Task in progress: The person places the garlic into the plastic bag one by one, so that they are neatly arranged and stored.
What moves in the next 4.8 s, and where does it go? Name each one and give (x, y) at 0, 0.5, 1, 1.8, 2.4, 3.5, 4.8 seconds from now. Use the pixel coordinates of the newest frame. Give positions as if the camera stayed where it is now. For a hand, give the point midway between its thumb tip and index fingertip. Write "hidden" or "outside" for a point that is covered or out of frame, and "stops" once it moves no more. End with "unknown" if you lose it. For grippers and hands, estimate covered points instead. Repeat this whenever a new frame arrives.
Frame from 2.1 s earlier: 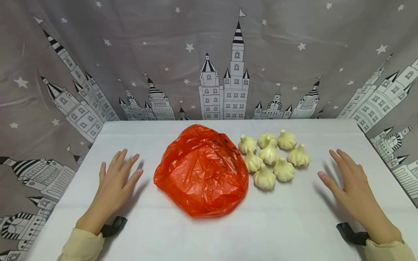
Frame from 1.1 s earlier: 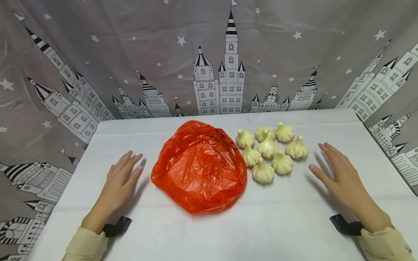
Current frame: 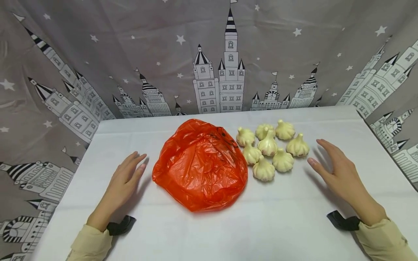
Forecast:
white garlic bulb: (298, 146) (298, 146) (298, 146) (297, 146) (297, 152) (304, 139) (289, 131)
left hand: (138, 161) (148, 162) (152, 168) (153, 170) (150, 173) (153, 170) (152, 170)
right hand: (305, 150) (301, 145) (299, 143) (290, 148) (291, 151) (299, 140) (282, 132)

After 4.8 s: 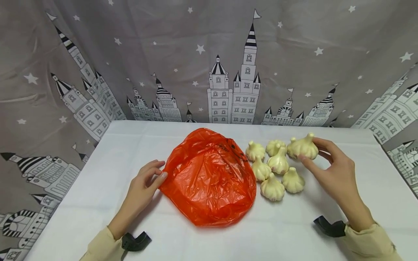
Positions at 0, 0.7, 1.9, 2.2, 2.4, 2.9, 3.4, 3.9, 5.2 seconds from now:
white garlic bulb: (305, 149) (286, 141) (237, 133) (226, 134) (218, 136) (201, 148) (190, 161) (185, 168) (184, 173)
right hand: (297, 148) (278, 142) (229, 133) (218, 133) (210, 136) (192, 147) (181, 160) (177, 168) (175, 170)

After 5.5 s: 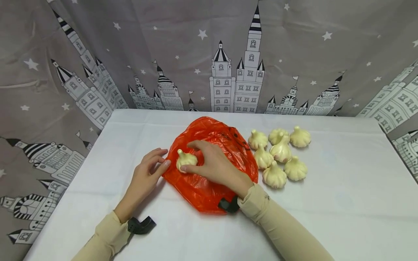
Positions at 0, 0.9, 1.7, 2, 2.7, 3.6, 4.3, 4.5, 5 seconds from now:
right hand: (178, 157) (184, 146) (197, 134) (203, 133) (218, 126) (265, 127) (319, 137) (320, 137) (306, 145)

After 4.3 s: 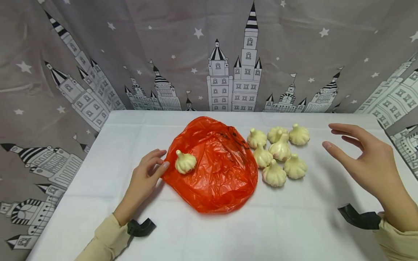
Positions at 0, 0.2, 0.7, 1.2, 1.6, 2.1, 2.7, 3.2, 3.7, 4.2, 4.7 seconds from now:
white garlic bulb: (295, 167) (295, 167) (295, 167) (295, 167) (295, 167) (295, 165) (295, 165) (300, 162) (303, 159) (302, 155) (301, 150)
right hand: (317, 135) (318, 136) (304, 144) (295, 152) (287, 162) (284, 165) (284, 166) (290, 162) (293, 159) (294, 155) (291, 150)

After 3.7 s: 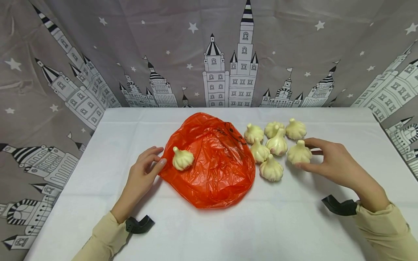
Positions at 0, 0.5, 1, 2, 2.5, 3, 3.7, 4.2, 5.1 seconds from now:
white garlic bulb: (299, 154) (299, 150) (297, 144) (255, 129) (223, 120) (199, 113) (195, 127) (194, 137) (193, 143)
right hand: (290, 154) (290, 150) (288, 145) (246, 129) (212, 120) (190, 114) (186, 128) (185, 138) (185, 140)

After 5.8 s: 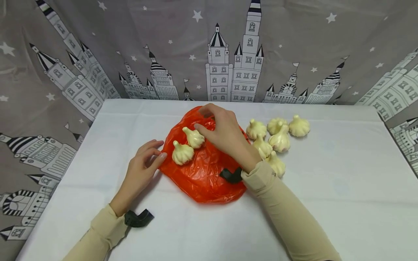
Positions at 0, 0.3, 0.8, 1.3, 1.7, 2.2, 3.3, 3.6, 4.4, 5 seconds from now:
right hand: (189, 119) (189, 118) (193, 122) (215, 132) (244, 138) (274, 141) (267, 162) (264, 164) (263, 168) (271, 162)

